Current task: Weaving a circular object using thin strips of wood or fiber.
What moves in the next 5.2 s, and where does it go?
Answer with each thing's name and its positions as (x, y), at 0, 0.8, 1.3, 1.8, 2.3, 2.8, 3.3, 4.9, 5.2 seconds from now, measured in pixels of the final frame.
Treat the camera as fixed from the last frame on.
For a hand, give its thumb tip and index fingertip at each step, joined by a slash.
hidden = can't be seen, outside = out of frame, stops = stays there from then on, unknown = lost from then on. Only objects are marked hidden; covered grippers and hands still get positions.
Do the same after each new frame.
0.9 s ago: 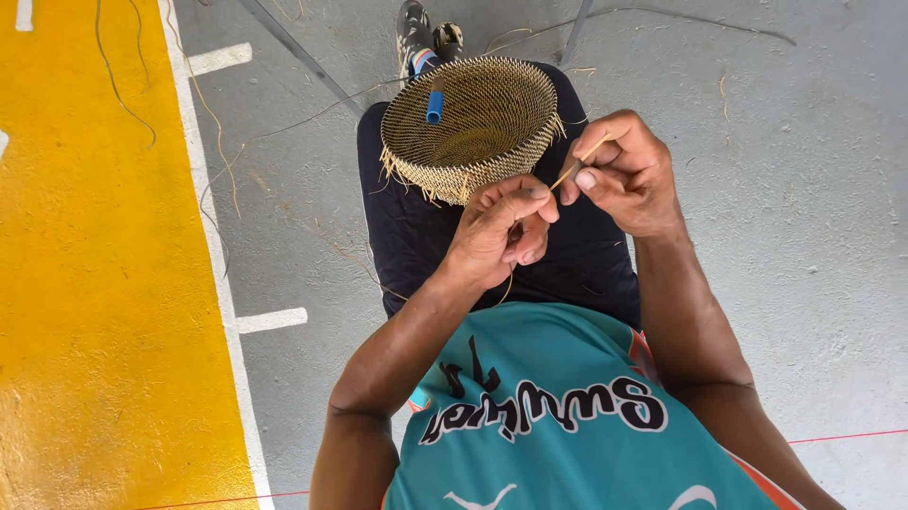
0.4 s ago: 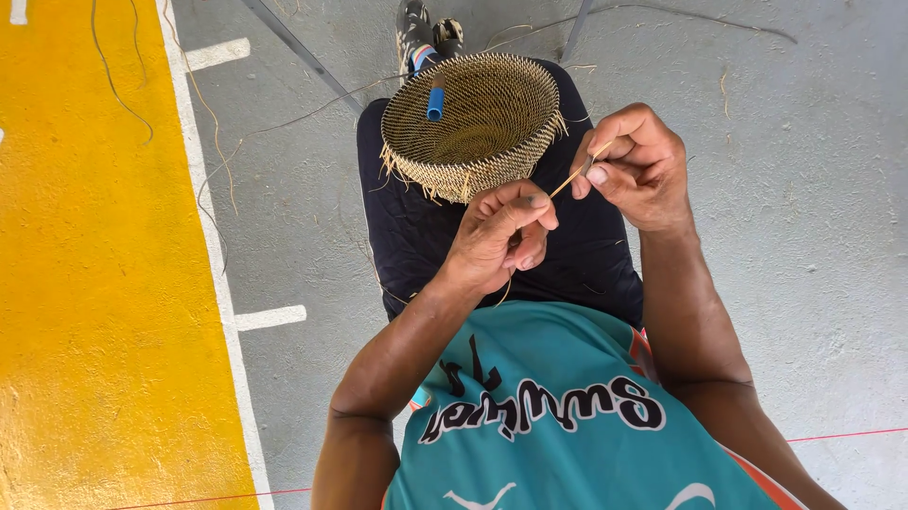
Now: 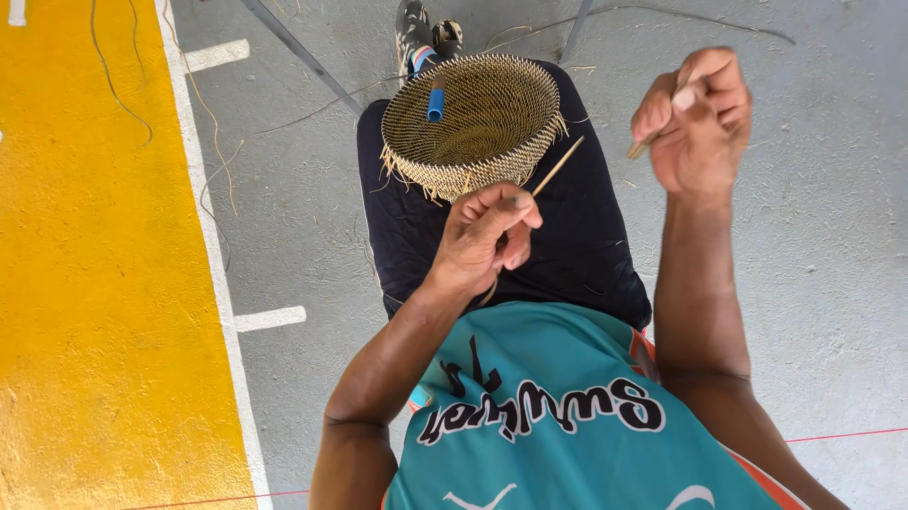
long pale fiber strip: (536, 193) (533, 174) (538, 167) (523, 173) (537, 173) (498, 151) (531, 151) (472, 148) (472, 131)
small knife with wooden handle: (653, 130) (626, 144) (581, 167) (625, 155) (573, 160) (620, 161) (561, 201) hidden hidden
left hand: (523, 198)/(531, 220) (521, 182)/(518, 172) (528, 185)/(525, 177) (511, 184)/(509, 178) (528, 193)/(518, 194) (491, 166)/(491, 175) (516, 168)/(502, 192) (471, 162)/(457, 162) (479, 153)/(451, 132)
right hand: (669, 107)/(669, 91) (615, 119)/(616, 106) (570, 150)/(572, 128) (613, 126)/(612, 108) (569, 154)/(564, 144) (603, 137)/(596, 114) (536, 164)/(529, 144) (444, 33)/(440, 40) (553, 67)/(536, 69)

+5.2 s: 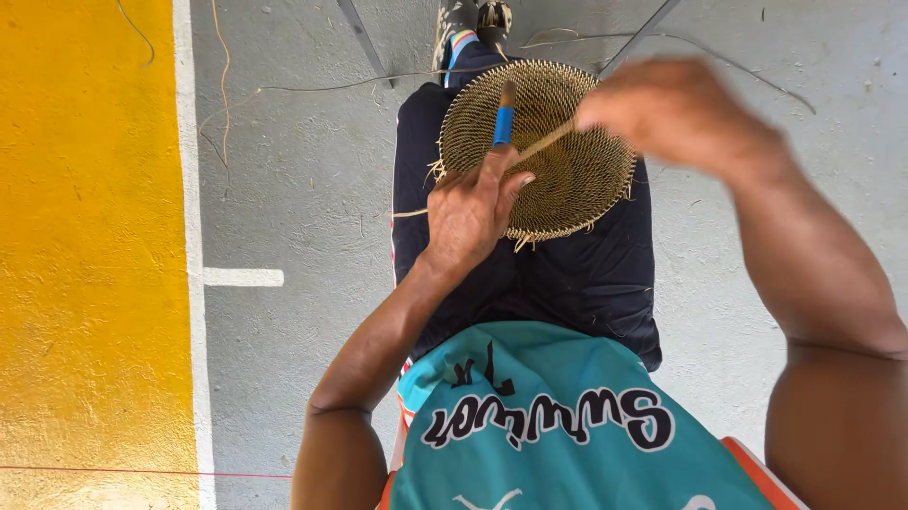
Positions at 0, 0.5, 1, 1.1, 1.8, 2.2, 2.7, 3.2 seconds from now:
round woven basket: (536, 149) (544, 165) (525, 184) (524, 180) (525, 175) (525, 192) (523, 191) (519, 183)
long pale fiber strip: (525, 154) (522, 172) (517, 164) (514, 168) (513, 291) (518, 236) (512, 244) (497, 233)
blue-handled awl: (505, 115) (505, 115) (505, 115) (505, 115) (526, 219) (515, 218) stops
left hand: (528, 179)/(504, 151) (539, 236)/(515, 168) (507, 100)/(503, 83) (508, 102)/(504, 85) (493, 90)/(499, 74) (520, 102)/(516, 90) (520, 104)/(520, 88) (513, 94)/(530, 75)
right hand: (621, 109)/(603, 106) (562, 32)/(559, 33) (569, 61)/(570, 59) (567, 57)/(568, 54) (528, 186)/(525, 185) (567, 71)/(570, 70) (554, 70)/(555, 71) (555, 92)/(552, 83)

